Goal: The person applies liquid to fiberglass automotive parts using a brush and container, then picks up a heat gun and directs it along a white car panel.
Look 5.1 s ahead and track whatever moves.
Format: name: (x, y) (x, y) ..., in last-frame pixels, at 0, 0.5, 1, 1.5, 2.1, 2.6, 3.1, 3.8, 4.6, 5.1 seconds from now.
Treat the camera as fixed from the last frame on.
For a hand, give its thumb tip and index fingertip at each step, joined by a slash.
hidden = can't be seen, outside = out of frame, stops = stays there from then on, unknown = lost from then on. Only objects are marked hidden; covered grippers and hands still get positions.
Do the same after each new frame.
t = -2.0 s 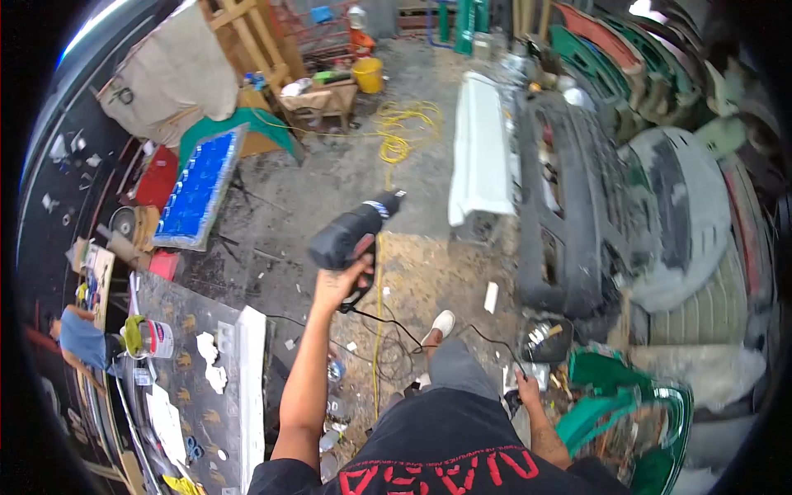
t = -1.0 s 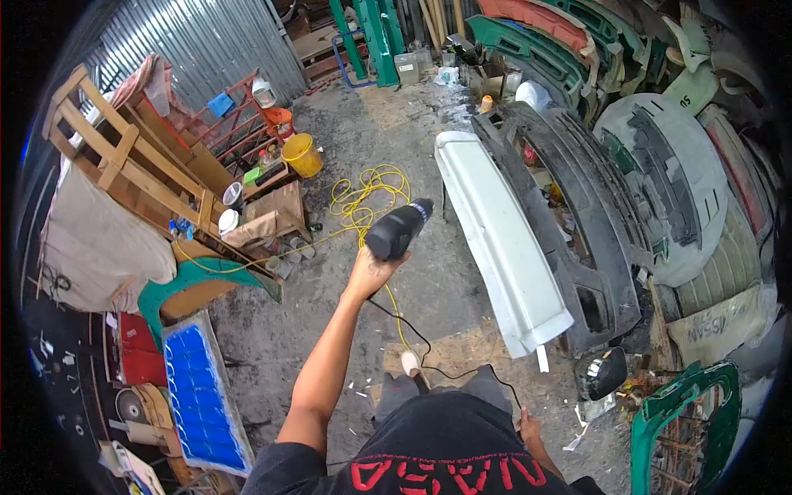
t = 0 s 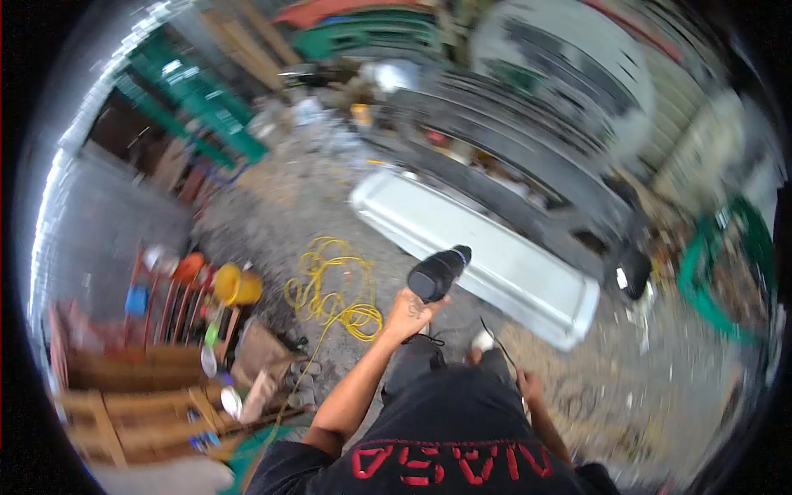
black corded heat gun: (438, 272) (350, 209) (482, 265) (507, 335) (353, 263) (383, 278) (458, 317) (481, 324) (391, 287) (340, 256)
left hand: (441, 297)/(439, 288) (363, 231)/(359, 232) (483, 292)/(477, 289) (486, 354)/(493, 339) (362, 284)/(358, 275) (386, 300)/(384, 292) (441, 332)/(449, 323) (462, 341)/(468, 329) (393, 309)/(388, 300) (353, 277)/(351, 267)
right hand: (519, 368)/(519, 382) (487, 383)/(488, 399) (502, 406)/(496, 421) (524, 411)/(517, 425) (506, 397)/(501, 414) (501, 399)/(495, 417) (496, 412)/(488, 428) (512, 415)/(504, 430) (509, 393)/(504, 409) (500, 391)/(494, 409)

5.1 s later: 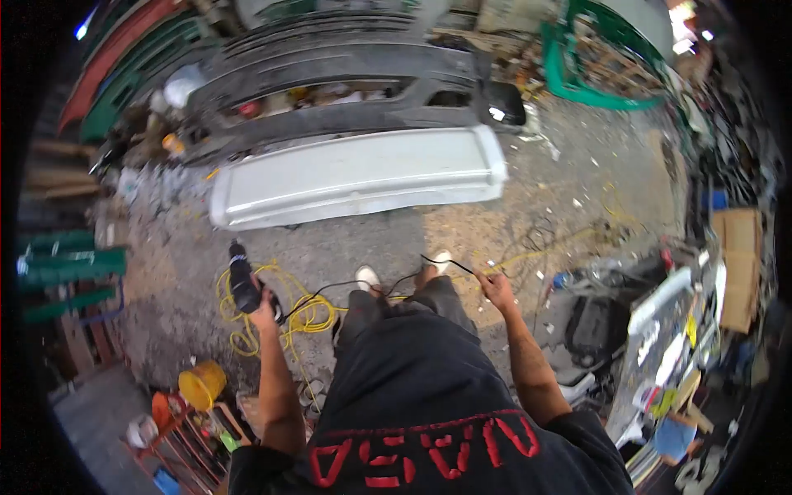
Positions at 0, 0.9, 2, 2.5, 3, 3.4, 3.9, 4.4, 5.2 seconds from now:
black corded heat gun: (244, 281) (302, 253) (480, 149) (482, 158) (484, 197) (487, 218) (385, 223) (370, 231) (319, 257)
left hand: (269, 288)/(261, 281) (320, 270)/(313, 262) (494, 172)/(479, 179) (490, 180)/(479, 187) (478, 226)/(468, 214) (475, 243)/(474, 205) (405, 243)/(389, 236) (386, 254)/(371, 245) (327, 284)/(320, 272)
right hand: (478, 273)/(485, 291) (486, 292)/(492, 308) (542, 263)/(544, 277) (535, 272)/(537, 285) (534, 271)/(535, 284) (534, 267)/(537, 279) (496, 231)/(507, 243) (467, 221)/(482, 231) (475, 256)/(484, 271)

